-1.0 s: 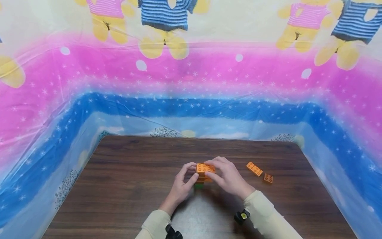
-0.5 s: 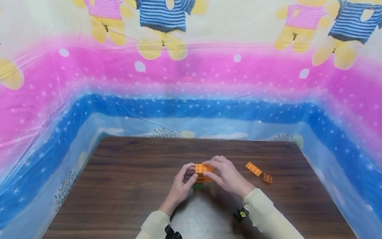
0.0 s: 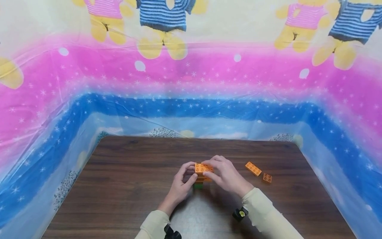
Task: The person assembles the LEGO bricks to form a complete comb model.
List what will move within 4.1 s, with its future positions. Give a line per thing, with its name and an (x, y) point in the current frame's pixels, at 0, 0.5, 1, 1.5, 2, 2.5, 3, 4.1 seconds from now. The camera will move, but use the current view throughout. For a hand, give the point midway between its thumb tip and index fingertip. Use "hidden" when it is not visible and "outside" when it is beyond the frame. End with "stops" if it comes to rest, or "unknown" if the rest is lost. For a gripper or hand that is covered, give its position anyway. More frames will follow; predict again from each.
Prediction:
right hand: (198, 166) (198, 166) (198, 166) (199, 166) (198, 166) (198, 167) (205, 164) (246, 171)

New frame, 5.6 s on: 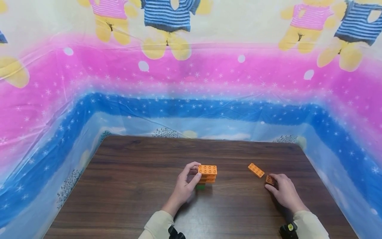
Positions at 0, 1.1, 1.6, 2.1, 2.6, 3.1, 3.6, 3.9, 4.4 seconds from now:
small brown square LEGO brick: (270, 180) (269, 179) (266, 180) (260, 175) (248, 171) (239, 165) (228, 163) (221, 163) (210, 164)
right hand: (259, 177) (258, 176) (256, 176) (250, 171) (240, 169) (230, 164) (220, 162) (214, 161) (204, 163)

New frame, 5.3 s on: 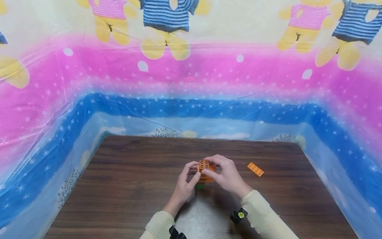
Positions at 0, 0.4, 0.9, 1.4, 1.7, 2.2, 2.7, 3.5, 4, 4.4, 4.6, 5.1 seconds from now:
right hand: (198, 164) (198, 164) (198, 164) (198, 164) (199, 162) (198, 164) (198, 164) (236, 159) (254, 166) (251, 168) stops

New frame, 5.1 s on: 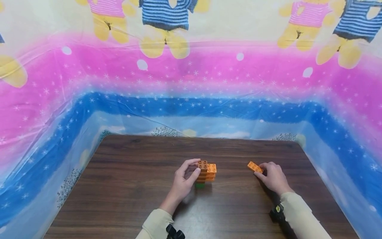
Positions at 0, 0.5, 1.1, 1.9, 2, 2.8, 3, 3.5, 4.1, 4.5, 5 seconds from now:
flat orange rectangular LEGO brick: (255, 168) (255, 167) (247, 165) (233, 161) (231, 161) (215, 162) (212, 163) (208, 163) stops
right hand: (251, 168) (251, 166) (243, 164) (228, 161) (227, 161) (212, 161) (209, 162) (206, 162) stops

